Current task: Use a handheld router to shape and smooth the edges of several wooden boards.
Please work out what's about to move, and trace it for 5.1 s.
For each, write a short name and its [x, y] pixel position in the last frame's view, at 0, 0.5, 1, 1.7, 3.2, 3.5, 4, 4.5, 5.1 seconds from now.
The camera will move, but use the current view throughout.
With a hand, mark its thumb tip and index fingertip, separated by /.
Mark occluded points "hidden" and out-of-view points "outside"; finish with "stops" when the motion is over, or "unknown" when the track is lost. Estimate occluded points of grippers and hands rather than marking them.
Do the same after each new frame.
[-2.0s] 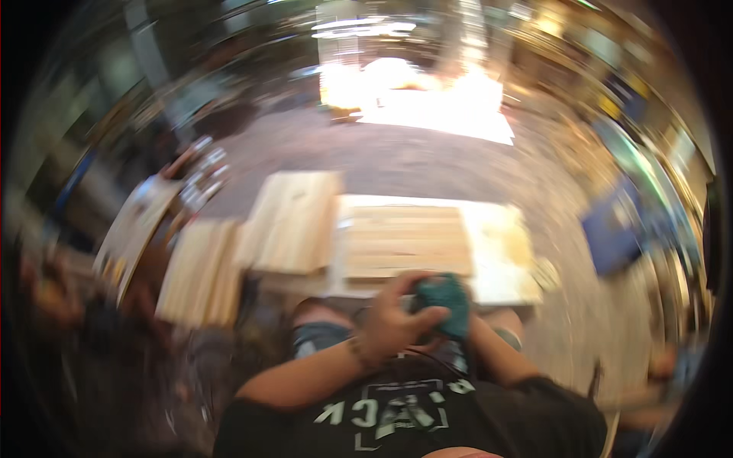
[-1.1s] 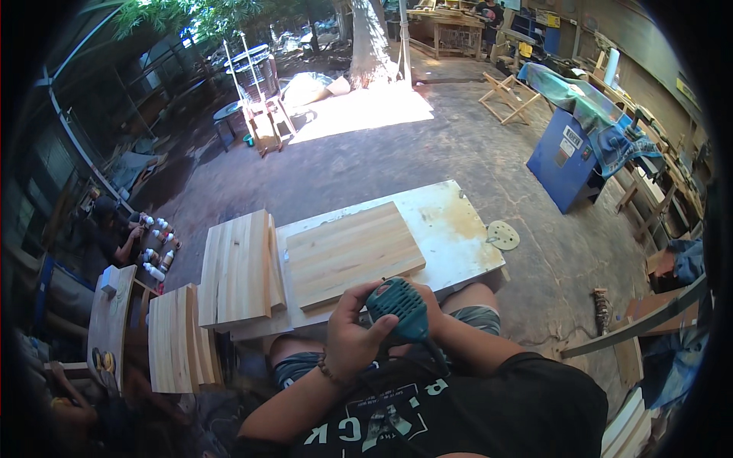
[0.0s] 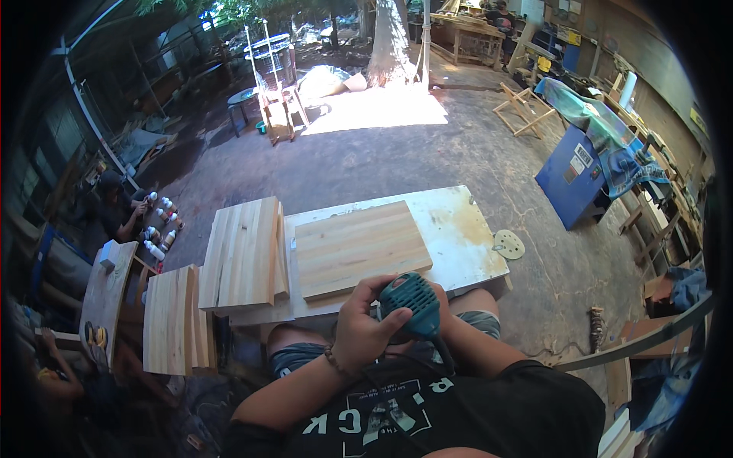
teal handheld trim router: [410, 305] [411, 305] [410, 303] [403, 320] [529, 295] [520, 291] [512, 280] [486, 283] [452, 286]
light laminated wooden board: [362, 248] [362, 248] [362, 248] [362, 248] [358, 258] [357, 272] [373, 266] [367, 251] [363, 248]
left hand: [407, 311]/[393, 278] [408, 314]/[393, 283] [406, 311]/[393, 280] [353, 300]/[344, 277] [433, 254]/[429, 221] [394, 224]/[370, 204] [361, 255]/[331, 241] [362, 325]/[338, 304] [362, 327]/[342, 303]
right hand: [392, 332]/[389, 289] [402, 337]/[392, 291] [401, 332]/[391, 290] [387, 335]/[390, 300] [501, 308]/[529, 271] [492, 305]/[513, 270] [421, 283]/[422, 248] [279, 320]/[256, 292] [262, 324]/[241, 299]

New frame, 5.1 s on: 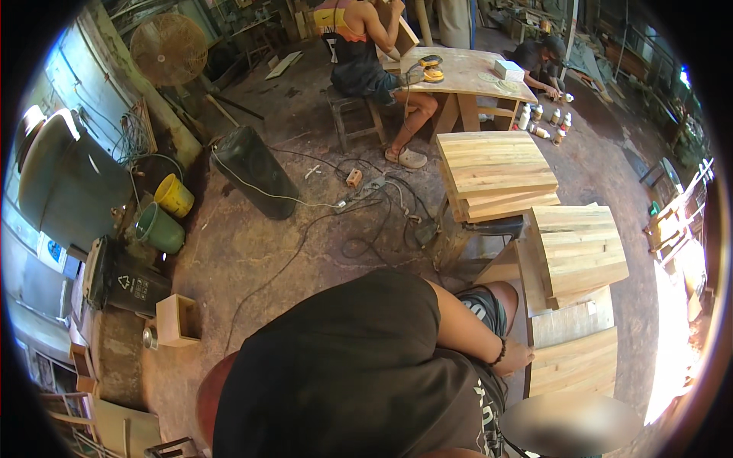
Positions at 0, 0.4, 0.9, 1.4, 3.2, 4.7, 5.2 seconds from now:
teal handheld trim router: outside [545, 450] outside [519, 457] outside outside outside
light laminated wooden board: [573, 369] [568, 386] [573, 376] [573, 376] [573, 376] [573, 376] [557, 375]
left hand: [506, 375]/[530, 354] [501, 375]/[504, 365] [533, 453]/[564, 438] [525, 455]/[545, 449] outside/[559, 444] [541, 454]/[562, 439] [541, 372]/[568, 354]
right hand: [535, 292]/[556, 267] [536, 322]/[559, 303] [513, 433]/[534, 434] [502, 429]/[525, 431] [530, 453]/[540, 437] [517, 430]/[548, 428] [518, 446]/[544, 450]

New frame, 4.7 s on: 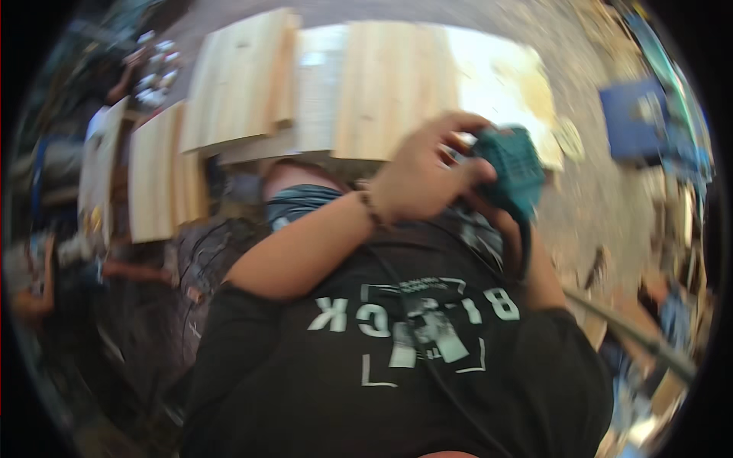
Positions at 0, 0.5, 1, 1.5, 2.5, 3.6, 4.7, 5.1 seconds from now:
teal handheld trim router: [504, 168] [519, 164] [512, 170] [503, 163] [500, 70] [472, 11] [492, 37] [497, 67]
light laminated wooden board: [395, 89] [408, 105] [410, 104] [405, 108] [411, 101] [409, 94] [411, 96] [411, 100]
left hand: [492, 176]/[485, 131] [395, 128]/[383, 89] [394, 128]/[385, 89] [396, 130]/[387, 90] [395, 143]/[391, 93] [399, 152]/[391, 99] [397, 140]/[390, 91] [397, 135]/[389, 90]
right hand: [453, 184]/[461, 145] [483, 176]/[502, 139] [483, 178]/[495, 144] [472, 173]/[479, 138] [473, 74]/[480, 59] [457, 6]/[466, 1] [473, 32]/[480, 22] [471, 64]/[478, 51]

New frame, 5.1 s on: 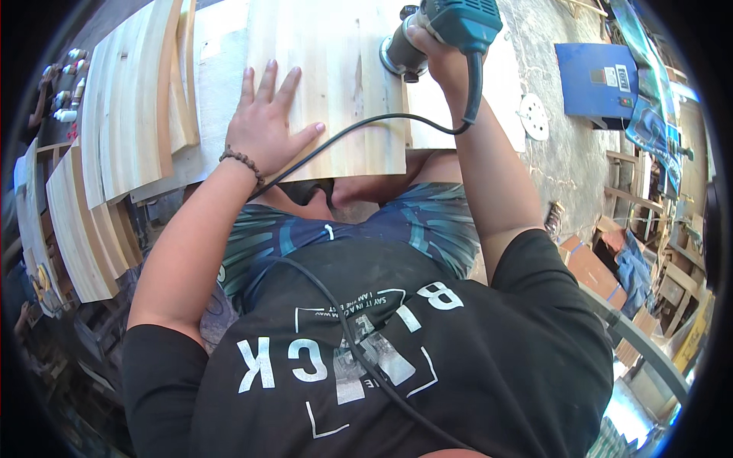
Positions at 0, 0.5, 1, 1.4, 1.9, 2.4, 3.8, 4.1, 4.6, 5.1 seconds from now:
teal handheld trim router: [444, 30] [452, 124] [536, 192] [563, 229] [558, 228] [541, 181] [496, 139] [492, 132] [490, 90] [481, 37]
light laminated wooden board: [326, 82] [324, 78] [326, 71] [325, 60] [293, 48] [312, 71] [331, 85] stops
left hand: [314, 126]/[296, 71] [314, 117]/[295, 62] [333, 146]/[329, 90] [406, 121]/[408, 101] [257, 14]/outside [256, 72]/[203, 61] [338, 138]/[343, 83] unknown
right hand: [407, 27]/[418, 10] [406, 131]/[421, 111] [500, 186]/[537, 154] [549, 226]/[587, 202] [538, 220]/[574, 199] [522, 178]/[552, 152] [459, 140]/[478, 112] [453, 139]/[473, 105] [451, 93]/[469, 73] [448, 39]/[461, 24]

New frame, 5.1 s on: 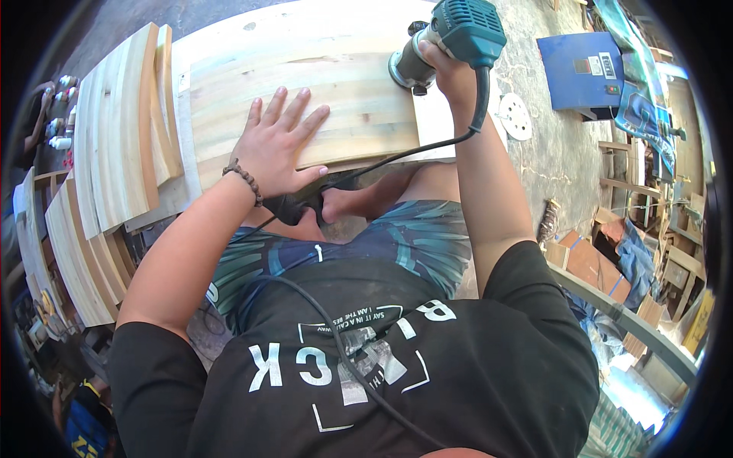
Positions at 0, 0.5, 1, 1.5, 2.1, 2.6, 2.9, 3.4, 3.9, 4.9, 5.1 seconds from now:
teal handheld trim router: [451, 40] [430, 3] outside [463, 57] [457, 84] [456, 152] [561, 202] [559, 244] stops
light laminated wooden board: [300, 105] [300, 104] [302, 102] [303, 104] [304, 106] [297, 105] [302, 88] [289, 96] [291, 82] [211, 99] [197, 145]
right hand: [419, 46]/[430, 29] outside outside [423, 62]/[438, 44] [418, 90]/[434, 67] [414, 162]/[437, 126] [537, 191]/[578, 171] [544, 228]/[576, 219] [540, 234]/[577, 226] [544, 235]/[587, 229] [544, 239]/[585, 227]

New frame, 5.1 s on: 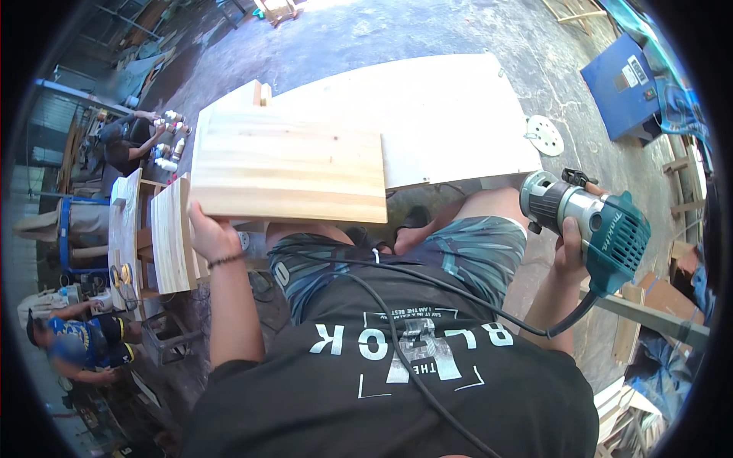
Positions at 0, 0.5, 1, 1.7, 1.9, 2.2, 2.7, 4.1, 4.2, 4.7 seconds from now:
teal handheld trim router: [590, 226] [583, 198] hidden hidden hidden hidden [485, 141] [439, 158] [436, 149] [426, 103]
light laminated wooden board: [289, 166] [347, 204] [353, 157] [350, 145] [353, 140] [352, 133] [349, 130] [352, 146] stops
left hand: [194, 201]/[200, 192] [290, 251]/[310, 239] [335, 201]/[358, 192] [401, 217]/[397, 195] [395, 211]/[393, 170] [400, 192]/[391, 149] [377, 193]/[361, 151] [351, 169]/[337, 138] stops
right hand: [569, 222]/[608, 198] [565, 200]/[582, 166] unknown

